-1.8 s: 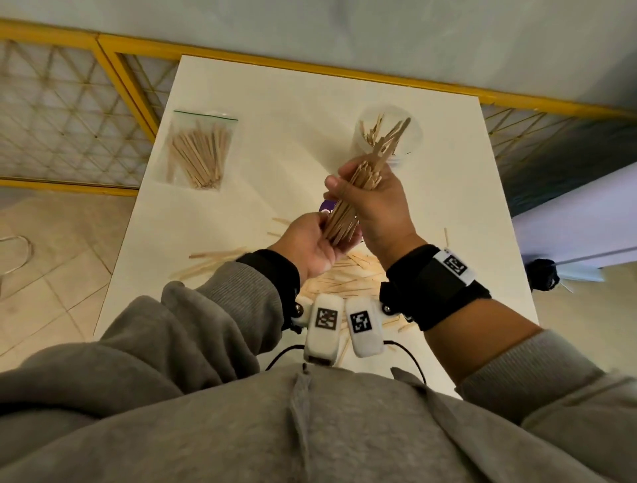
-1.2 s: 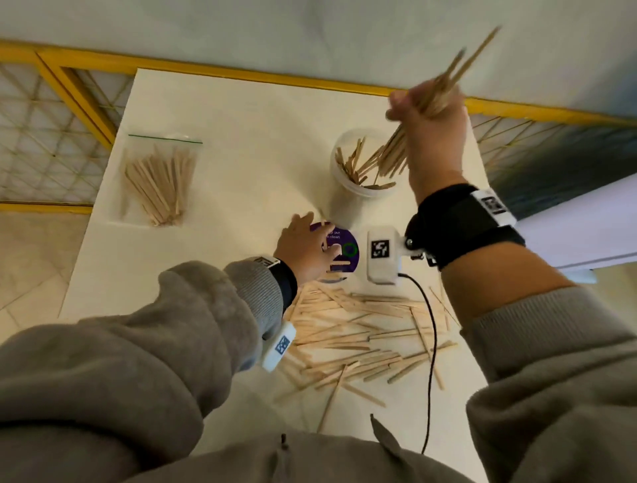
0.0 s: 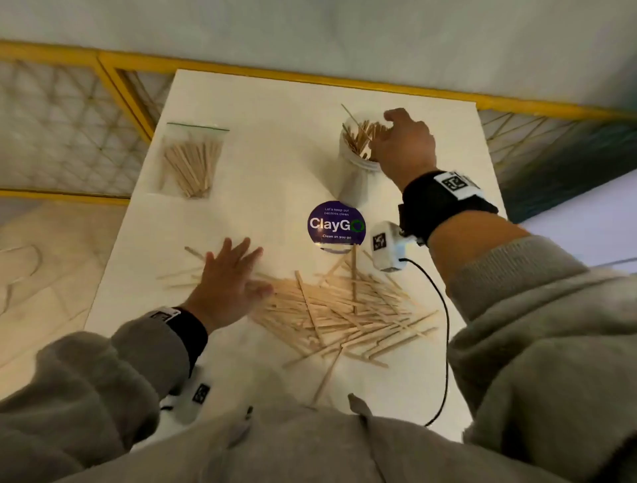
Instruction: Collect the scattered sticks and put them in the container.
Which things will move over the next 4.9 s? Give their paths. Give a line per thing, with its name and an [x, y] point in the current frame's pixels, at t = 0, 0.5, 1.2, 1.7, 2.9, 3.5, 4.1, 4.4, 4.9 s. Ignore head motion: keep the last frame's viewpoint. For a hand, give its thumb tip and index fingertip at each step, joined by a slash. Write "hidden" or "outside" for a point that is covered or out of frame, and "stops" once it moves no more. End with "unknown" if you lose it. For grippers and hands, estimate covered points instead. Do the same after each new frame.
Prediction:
bundle of wooden sticks: [328, 309] [316, 315] [334, 298] [320, 279] [341, 216] [300, 224] [343, 196] [372, 171] [370, 164]
left hand: [272, 287]/[261, 248] [253, 379]/[252, 289] [318, 353]/[313, 270] [284, 286]/[289, 265] [326, 241]/[322, 210] [322, 105]/[339, 140] [333, 195]/[305, 142] [344, 238]/[341, 231] [299, 202]/[338, 217]
right hand: [382, 134]/[387, 116] [358, 252]/[350, 244] [343, 325]/[359, 252] [351, 282]/[348, 272] [322, 214]/[322, 220] [283, 226]/[294, 233] [324, 176]/[330, 183] [336, 160]/[334, 167] [334, 148]/[345, 149]

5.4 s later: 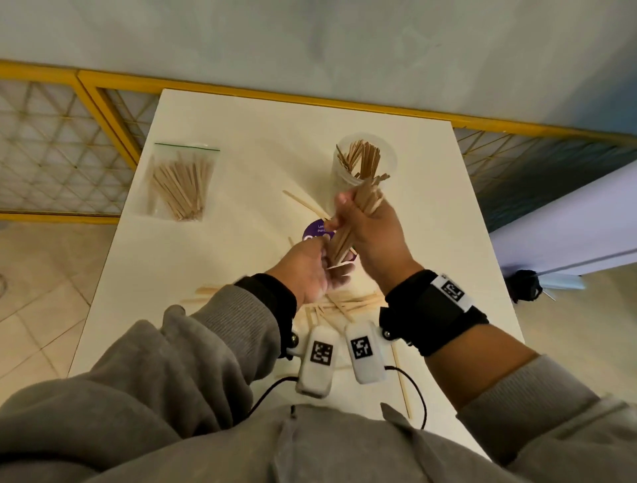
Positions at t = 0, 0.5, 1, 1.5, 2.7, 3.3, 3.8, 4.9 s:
bundle of wooden sticks: [336, 307] [336, 307] [336, 307] [336, 307] [320, 304] [342, 307] [330, 314] [316, 304]
left hand: [329, 238]/[348, 245] [321, 205]/[310, 188] [319, 253]/[314, 227] [267, 327]/[257, 268] [325, 343]/[300, 280] [336, 325]/[346, 283] [300, 366]/[322, 295] [314, 320]/[310, 284]
right hand: [336, 194]/[341, 202] [375, 124]/[391, 116] [394, 258]/[395, 246] [397, 381]/[411, 317] [335, 291]/[338, 272] [365, 327]/[358, 306] [343, 343]/[355, 286] [314, 317]/[320, 280]

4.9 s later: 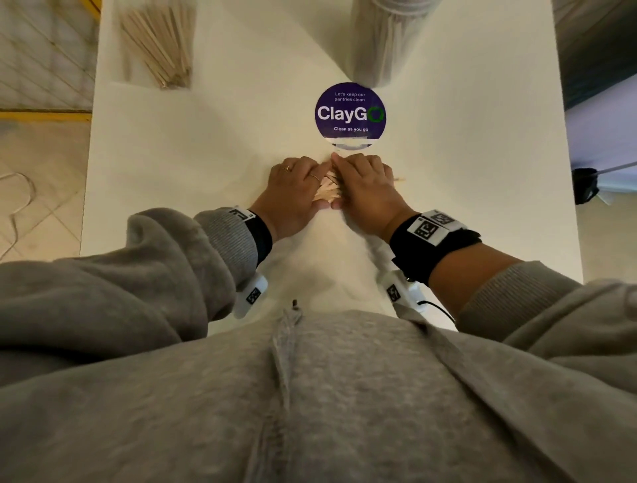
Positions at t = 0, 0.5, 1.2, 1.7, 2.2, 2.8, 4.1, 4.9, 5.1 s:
bundle of wooden sticks: [329, 186] [327, 193] [341, 170] [353, 186] [332, 194] [346, 123] [358, 125] [384, 62] outside
left hand: [329, 206]/[324, 167] [306, 197]/[304, 187] [273, 203]/[247, 171] [253, 207]/[251, 200] [245, 213]/[247, 195] [266, 163]/[281, 162] [343, 80]/[363, 100] [368, 82]/[402, 86] [369, 33]/[378, 58]
right hand: [328, 204]/[336, 162] [339, 196]/[345, 192] [354, 182]/[353, 183] [356, 199]/[367, 192] [353, 210]/[347, 194] [342, 142]/[351, 142] [335, 110]/[321, 111] outside/[372, 4] outside

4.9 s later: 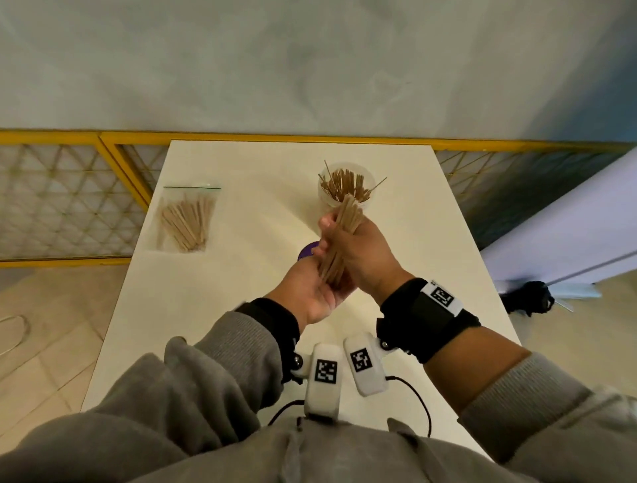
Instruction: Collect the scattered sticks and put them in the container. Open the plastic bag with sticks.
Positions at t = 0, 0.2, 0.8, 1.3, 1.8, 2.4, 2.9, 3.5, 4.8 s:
bundle of wooden sticks: [339, 239] [388, 142] hidden hidden hidden hidden hidden hidden hidden
clear zip bag with green seal: [187, 219] [187, 219] [187, 219] [187, 219] [187, 219] [244, 269] [253, 283] [257, 303] [302, 272]
bunch of short wooden sticks: [187, 224] [187, 224] [187, 224] [187, 224] [187, 224] [244, 272] [244, 285] [245, 305] [300, 273]
left hand: [330, 253]/[351, 256] [328, 226]/[335, 237] [369, 207]/[327, 140] [351, 177]/[342, 157] [257, 199]/[223, 181] [238, 285]/[236, 289] [289, 309]/[286, 306] [291, 330]/[292, 330] [252, 240]/[241, 269]
right hand: [320, 219]/[323, 226] [371, 120]/[373, 127] [383, 133]/[383, 129] [344, 156]/[351, 138] [325, 197]/[329, 186] [331, 221]/[332, 206] [319, 316]/[314, 323] [306, 334]/[306, 342] [330, 246]/[343, 255]

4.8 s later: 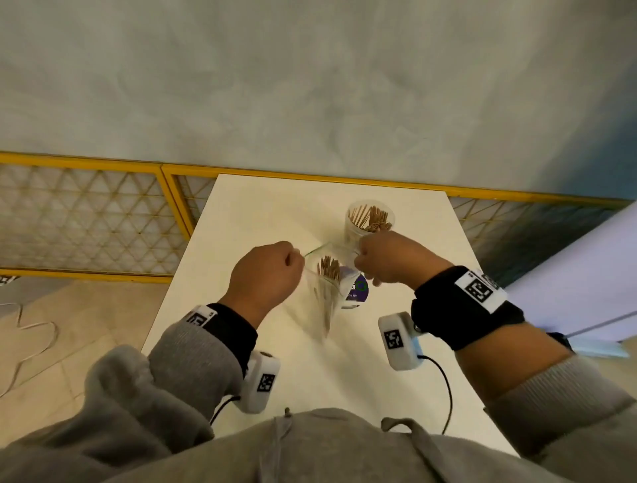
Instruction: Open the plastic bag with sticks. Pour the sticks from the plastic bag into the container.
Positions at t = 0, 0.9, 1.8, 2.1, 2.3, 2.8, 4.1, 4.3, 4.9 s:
clear zip bag with green seal: [329, 284] [313, 208] [333, 264] [334, 269] [329, 260] [329, 272] [292, 244] [292, 246] [298, 225]
bunch of short wooden sticks: [327, 284] [286, 220] [320, 265] [323, 269] [318, 262] [321, 272] [281, 238] [280, 240] [281, 224]
left hand: [294, 248]/[283, 271] [269, 206]/[289, 205] [332, 256]/[333, 236] [332, 258]/[330, 244] [321, 250]/[320, 240] [328, 267]/[326, 258] [272, 245]/[272, 243] [272, 246]/[272, 244] [270, 224]/[279, 211]
right hand: [356, 260]/[368, 268] [399, 217]/[402, 231] [356, 284]/[340, 274] [360, 294]/[339, 283] [370, 286]/[345, 273] [339, 289]/[342, 290] [364, 198]/[362, 185] [354, 207]/[359, 190] [329, 221]/[342, 196]

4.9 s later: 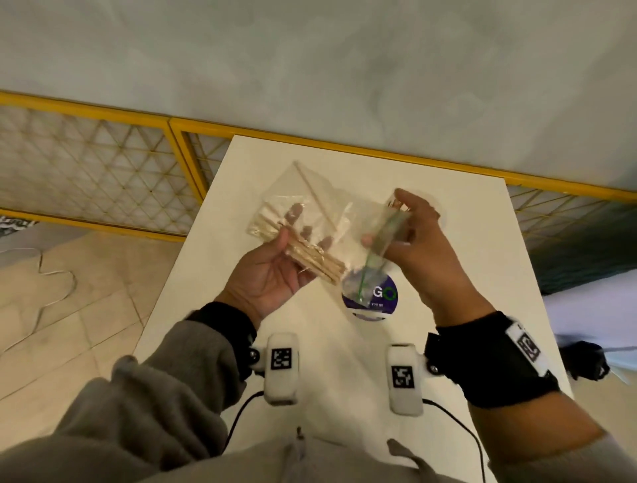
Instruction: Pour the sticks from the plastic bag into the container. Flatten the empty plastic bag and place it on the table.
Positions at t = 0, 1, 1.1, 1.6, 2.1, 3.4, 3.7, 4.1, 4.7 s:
clear zip bag with green seal: [323, 231] [357, 280] [356, 287] [355, 290] [347, 280] [305, 292] [309, 300] [313, 325] [347, 319]
bunch of short wooden sticks: [301, 249] [346, 280] [349, 284] [355, 291] [350, 280] hidden hidden hidden hidden
left hand: [286, 229]/[300, 210] [344, 274]/[356, 271] [344, 279]/[352, 271] [342, 293]/[350, 263] [321, 275]/[327, 246] [262, 279]/[273, 270] [285, 317]/[289, 291] [296, 363]/[293, 331] [326, 322]/[318, 289]
right hand: [366, 235]/[386, 199] [354, 329]/[338, 304] [348, 337]/[333, 314] [336, 339]/[327, 316] [356, 323]/[343, 315] [424, 191]/[419, 173] [400, 214]/[407, 194] [349, 328]/[355, 339] [379, 347]/[392, 347]

